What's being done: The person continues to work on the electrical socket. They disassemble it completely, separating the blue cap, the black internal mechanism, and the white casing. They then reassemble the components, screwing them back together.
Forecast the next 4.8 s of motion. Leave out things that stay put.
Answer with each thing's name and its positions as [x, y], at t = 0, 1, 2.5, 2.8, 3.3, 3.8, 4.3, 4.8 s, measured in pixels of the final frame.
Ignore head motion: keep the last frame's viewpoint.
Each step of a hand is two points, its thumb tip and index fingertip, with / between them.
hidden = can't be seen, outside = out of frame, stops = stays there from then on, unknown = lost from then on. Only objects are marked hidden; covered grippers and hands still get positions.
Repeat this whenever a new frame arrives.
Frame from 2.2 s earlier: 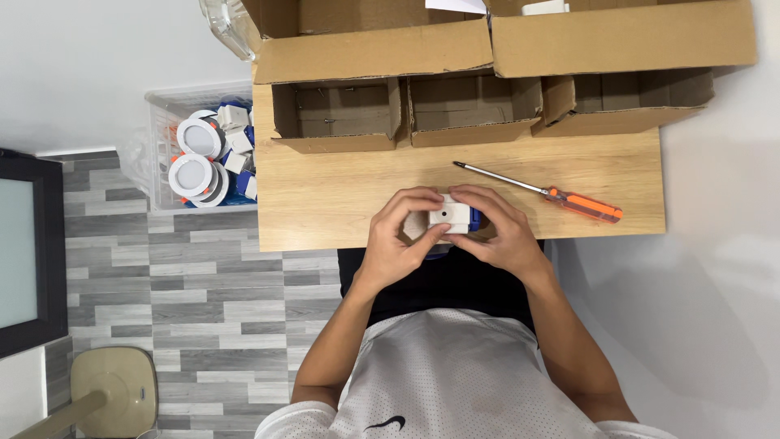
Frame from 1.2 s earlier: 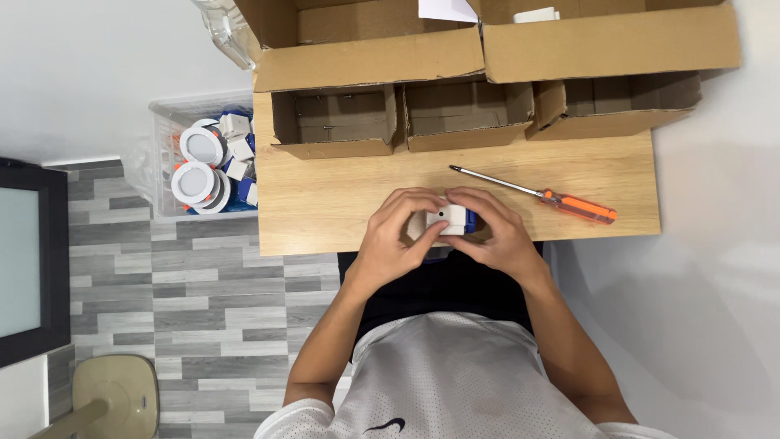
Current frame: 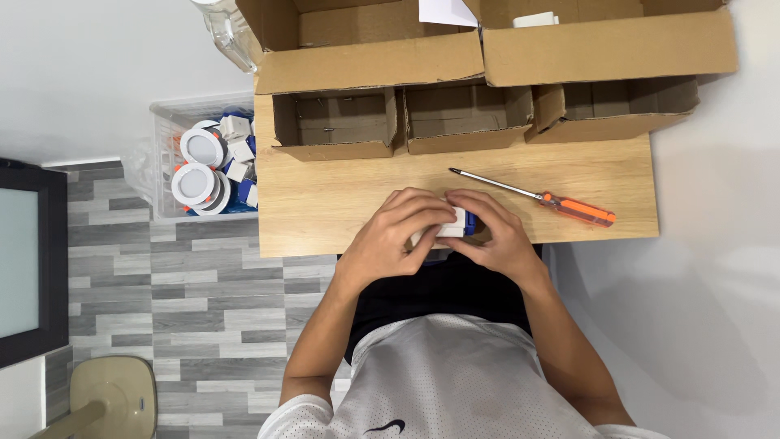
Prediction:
orange-handled screwdriver: [539, 198] [539, 198] [539, 198] [538, 197] [579, 211] [563, 232] [558, 236] [554, 236]
small white plastic plug: hidden [402, 191] [497, 103] stops
left hand: [440, 227]/[457, 220] [400, 188]/[417, 175] [460, 210]/[453, 191] [487, 255]/[477, 205] [471, 233]/[462, 199] stops
right hand: [442, 236]/[450, 199] [441, 239]/[449, 201] [506, 230]/[533, 190] [563, 216]/[578, 195] [627, 226]/[635, 215] [612, 238]/[614, 228] [603, 239]/[605, 230] [585, 255]/[600, 243]

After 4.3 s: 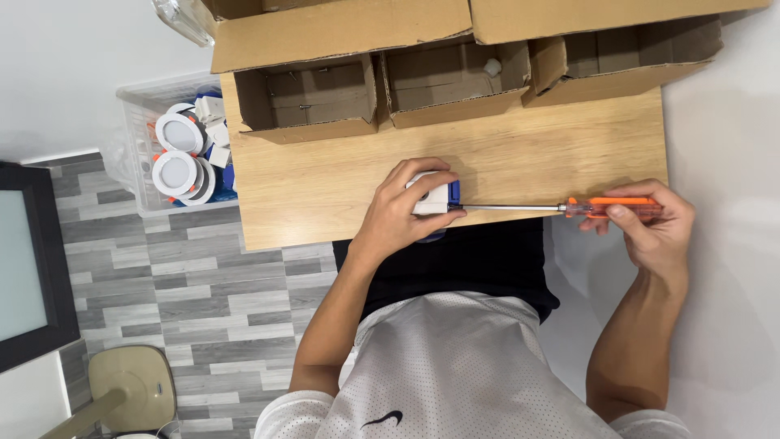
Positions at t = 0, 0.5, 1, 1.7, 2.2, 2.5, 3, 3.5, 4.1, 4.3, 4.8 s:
right hand: [611, 208]/[613, 197] [592, 226]/[608, 213] [597, 217]/[602, 205] [596, 218]/[603, 208] [598, 209]/[596, 205] [596, 221]/[606, 203] [596, 220]/[604, 210] [603, 210]/[598, 207] [604, 202]/[593, 210] [598, 219]/[603, 207] [605, 206]/[598, 203]

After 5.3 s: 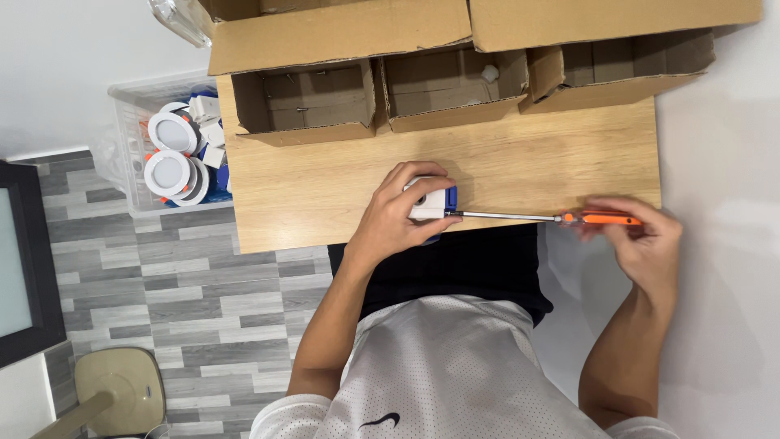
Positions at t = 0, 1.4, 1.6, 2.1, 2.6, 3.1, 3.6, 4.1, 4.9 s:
orange-handled screwdriver: [555, 218] [554, 221] [555, 220] [554, 223] [561, 224] [569, 227] [568, 227] [585, 210] [575, 210]
small metal screw: [448, 213] [447, 213] [448, 214] [447, 215] [449, 215] [404, 162] [340, 87] [329, 104] [329, 104]
left hand: [460, 219]/[452, 183] [461, 217]/[451, 183] [461, 218]/[451, 184] [461, 218]/[451, 184] [468, 227]/[453, 182] [453, 221]/[453, 219] [348, 94]/[316, 109] [456, 227]/[434, 175] [453, 221]/[441, 193]
right hand: [607, 222]/[591, 204] [596, 219]/[590, 212] [590, 229]/[599, 219] [597, 223]/[591, 215] [592, 243]/[607, 234] [603, 244]/[617, 235] [607, 245]/[619, 237] [633, 235]/[641, 215] [637, 216]/[638, 208]

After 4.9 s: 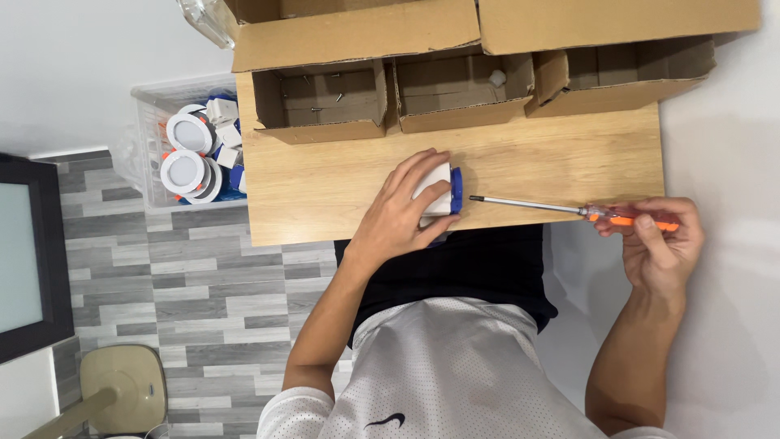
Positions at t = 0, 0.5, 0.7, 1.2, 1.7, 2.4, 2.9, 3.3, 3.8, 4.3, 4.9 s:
orange-handled screwdriver: [580, 211] [563, 210] [560, 210] [556, 209] stops
right hand: [640, 216]/[642, 209] [619, 212]/[623, 206] [612, 211]/[615, 204] [602, 216]/[608, 207] [604, 201]/[587, 204] [602, 206]/[592, 201] [609, 200]/[591, 200] [590, 224]/[604, 215] [596, 217]/[599, 210] [599, 211]/[593, 208] [602, 202]/[588, 207]

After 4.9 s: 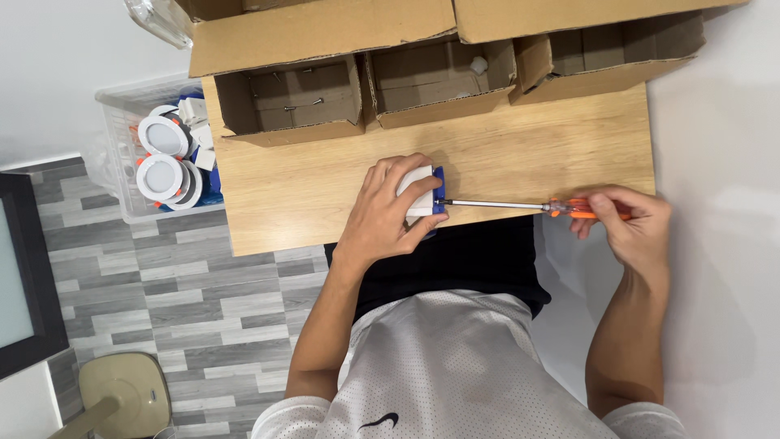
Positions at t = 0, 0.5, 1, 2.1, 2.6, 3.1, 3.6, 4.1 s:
small metal screw: [440, 202] [440, 202] [442, 202] [442, 202] [440, 201] [441, 203] [444, 198] [326, 107]
left hand: [446, 214]/[437, 184] [446, 214]/[437, 184] [447, 215]/[438, 183] [441, 211]/[438, 185] [437, 204]/[437, 183] [437, 204]/[436, 183] [445, 200]/[442, 192] [326, 113]/[313, 113]
right hand: [591, 193]/[577, 198] [578, 222]/[593, 202] [579, 220]/[591, 205] [584, 209]/[588, 197] [589, 200]/[584, 200] [581, 220]/[595, 210] [594, 223]/[610, 216] [595, 225]/[610, 218]

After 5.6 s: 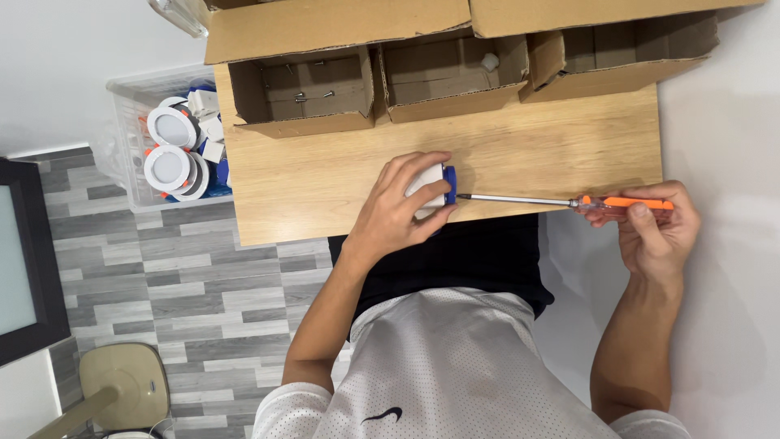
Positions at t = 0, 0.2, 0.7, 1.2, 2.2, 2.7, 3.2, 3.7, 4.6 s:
orange-handled screwdriver: [570, 202] [568, 203] [563, 206] [560, 205] [554, 207] stops
right hand: [635, 205]/[631, 197] [631, 205]/[628, 198] [624, 204]/[622, 196] [623, 184]/[612, 214] [595, 224]/[606, 199] [598, 214]/[604, 202] [598, 208]/[595, 202] [595, 222]/[599, 196] [606, 190]/[587, 205]

